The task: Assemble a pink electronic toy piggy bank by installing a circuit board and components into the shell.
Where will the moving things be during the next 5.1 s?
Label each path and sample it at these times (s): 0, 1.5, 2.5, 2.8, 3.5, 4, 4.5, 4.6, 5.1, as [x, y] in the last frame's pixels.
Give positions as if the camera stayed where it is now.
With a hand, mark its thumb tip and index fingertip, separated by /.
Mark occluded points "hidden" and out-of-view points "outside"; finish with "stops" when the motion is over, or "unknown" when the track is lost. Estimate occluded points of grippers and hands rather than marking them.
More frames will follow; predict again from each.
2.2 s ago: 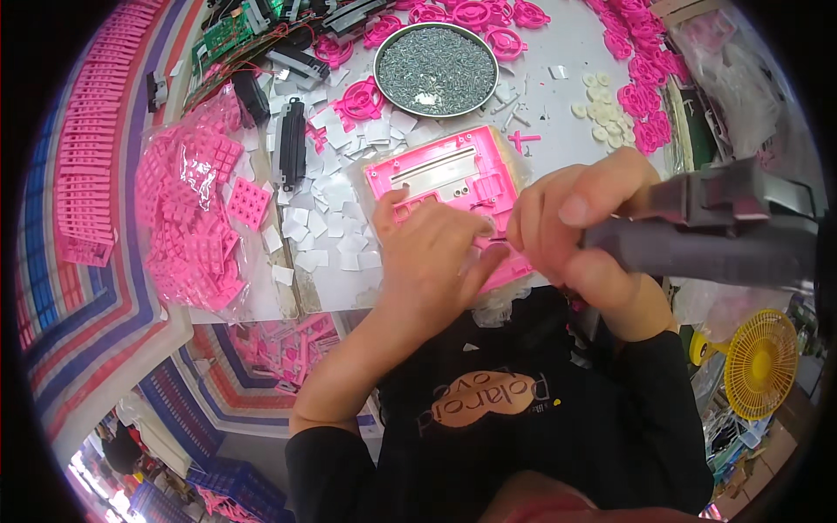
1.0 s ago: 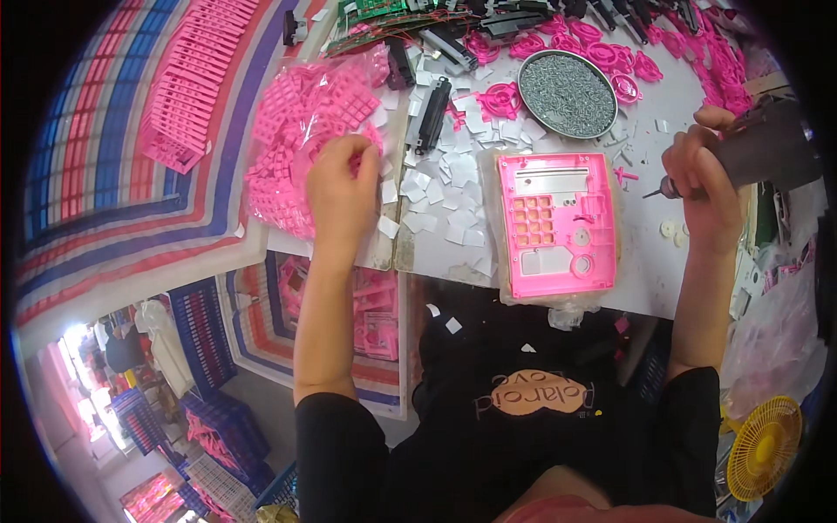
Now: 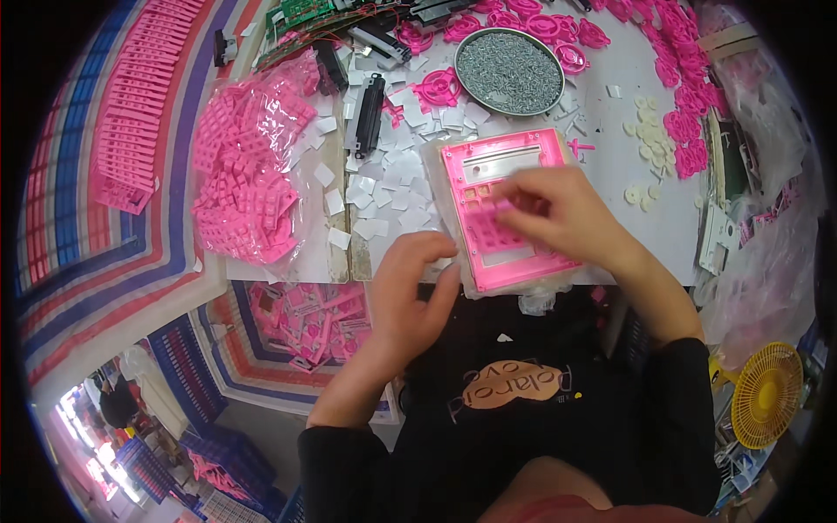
pink button keypad: [494, 229] hidden hidden hidden [488, 211] stops
brown and green circuit board with wires: hidden hidden outside outside [447, 44] [403, 192] [393, 204] [396, 201] [447, 200]
left hand: [449, 268]/[451, 249] outside outside outside [421, 88]/[469, 64] [397, 223]/[400, 167] [366, 217]/[390, 155] [373, 219]/[396, 157] [432, 204]/[446, 149]
right hand: [507, 218]/[503, 205] [493, 296]/[469, 213] [490, 288]/[468, 210] [491, 291]/[468, 215] [508, 56]/[455, 44] [557, 115]/[523, 140] [468, 169]/[457, 163] [481, 157]/[472, 137] [527, 157]/[518, 164]

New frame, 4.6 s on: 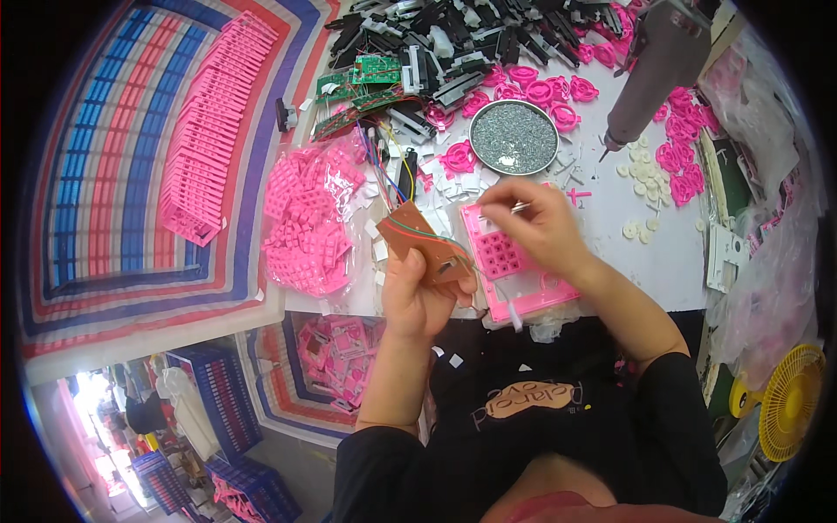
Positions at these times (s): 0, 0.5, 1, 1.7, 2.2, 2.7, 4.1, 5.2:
brown and green circuit board with wires: [422, 243] [460, 243] [523, 305] [589, 339] [642, 369] [623, 359] hidden hidden
brown and green circuit board with wires: hidden hidden hidden hidden hidden [319, 77] [448, 232] [439, 236]
left hand: [405, 255]/[423, 212] [447, 245]/[460, 206] [518, 315]/[527, 301] [505, 340]/[516, 288] [341, 91]/[333, 108] [305, 77]/[306, 84] [440, 246]/[455, 230] [435, 252]/[447, 239]
right hand: [487, 210]/[480, 196] [506, 205]/[504, 212] [669, 300]/[661, 288] [614, 349]/[594, 319] [648, 387]/[650, 375] [621, 379]/[626, 366] [552, 219]/[539, 216] [551, 217]/[542, 210]

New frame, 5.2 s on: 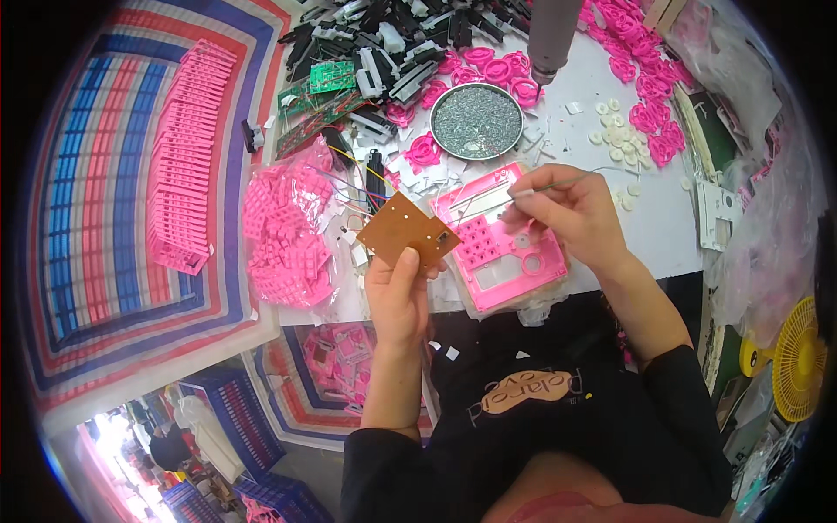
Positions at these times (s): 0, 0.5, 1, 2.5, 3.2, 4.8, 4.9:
brown and green circuit board with wires: [407, 235] [425, 251] [417, 245] [487, 244] [477, 235] stops
left hand: [406, 251]/[417, 237] [422, 271]/[423, 219] [413, 265]/[425, 235] [485, 356]/[489, 312] [506, 308]/[486, 261] [479, 266]/[475, 267] [479, 269]/[475, 270]
right hand: [519, 199]/[510, 193] [460, 192]/[459, 206] [597, 250]/[576, 240] [487, 237]/[471, 219] [509, 275]/[487, 239] [516, 250]/[493, 226] [526, 230]/[503, 207]

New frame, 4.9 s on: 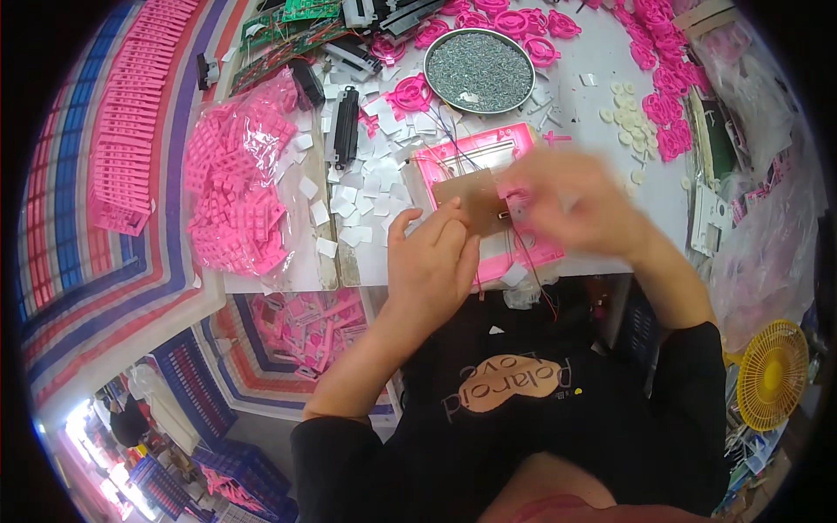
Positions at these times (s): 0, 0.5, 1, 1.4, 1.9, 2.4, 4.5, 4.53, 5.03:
grey electric screwdriver: hidden [646, 29] [620, 186] [653, 155] [607, 145] [670, 210] [603, 241] [604, 246] [596, 226]
left hand: [468, 237]/[465, 238] [475, 237]/[473, 233] [477, 234]/[476, 229] [480, 236]/[475, 229] [484, 239]/[477, 235] [494, 228]/[499, 210] [451, 289]/[453, 276] [451, 291]/[453, 278] [451, 275]/[451, 262]
right hand: [537, 202]/[515, 171] [566, 71]/[529, 23] [488, 229]/[488, 182] [518, 183]/[517, 145] [477, 172]/[494, 147] [551, 236]/[548, 174] [477, 263]/[481, 232] [476, 266]/[480, 235] [475, 256]/[476, 224]

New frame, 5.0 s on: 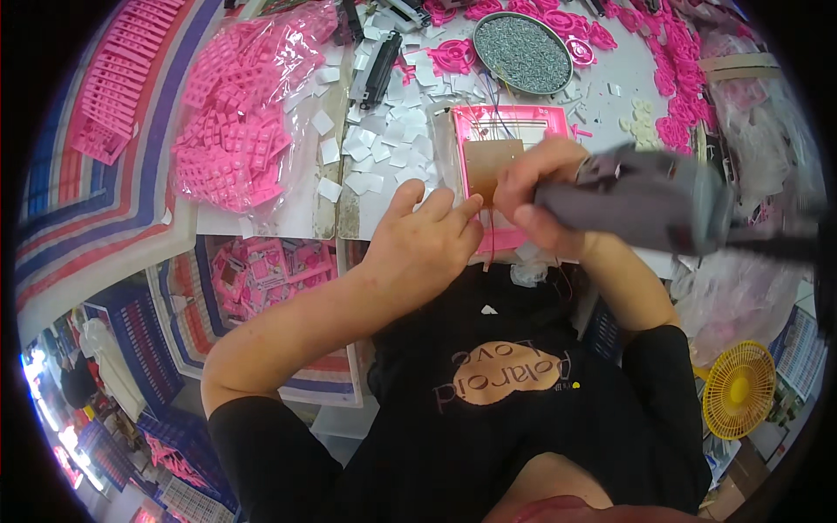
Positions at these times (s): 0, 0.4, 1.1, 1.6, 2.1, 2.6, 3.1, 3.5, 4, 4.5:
grey electric screwdriver: [634, 203] [720, 229] [708, 224] [620, 127] [654, 78] hidden hidden hidden [594, 69] hidden
left hand: [457, 243]/[460, 229] [472, 259]/[470, 254] [489, 220]/[484, 216] [488, 241]/[476, 210] [488, 270]/[491, 248] [489, 229]/[496, 217] [498, 224]/[494, 215] [496, 221]/[496, 214] [486, 227]/[487, 210] [484, 223]/[488, 212]
right hand: [512, 216]/[518, 184] [646, 255]/[625, 188] [611, 233]/[601, 170] [473, 138]/[491, 121] [526, 165]/[518, 78] [524, 218]/[527, 206] [520, 221]/[522, 209] [518, 215]/[522, 209] [524, 215]/[527, 205] [523, 200]/[525, 184]

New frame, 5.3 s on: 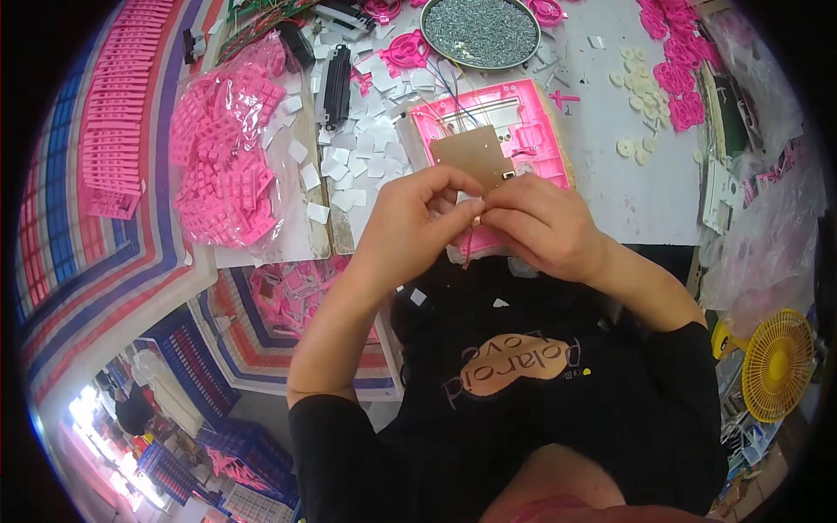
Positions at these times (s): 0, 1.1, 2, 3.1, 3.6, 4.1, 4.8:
left hand: [475, 207]/[475, 194] [478, 227]/[475, 208] [368, 196]/[339, 176] [445, 199]/[455, 198] [487, 196]/[499, 179] [528, 185]/[529, 157] [511, 243]/[526, 231]
right hand: [498, 233]/[493, 213] [510, 226]/[508, 215] [501, 240]/[498, 225] [508, 248]/[486, 225] [536, 250]/[543, 237] [555, 253]/[561, 243] [554, 235]/[563, 224]

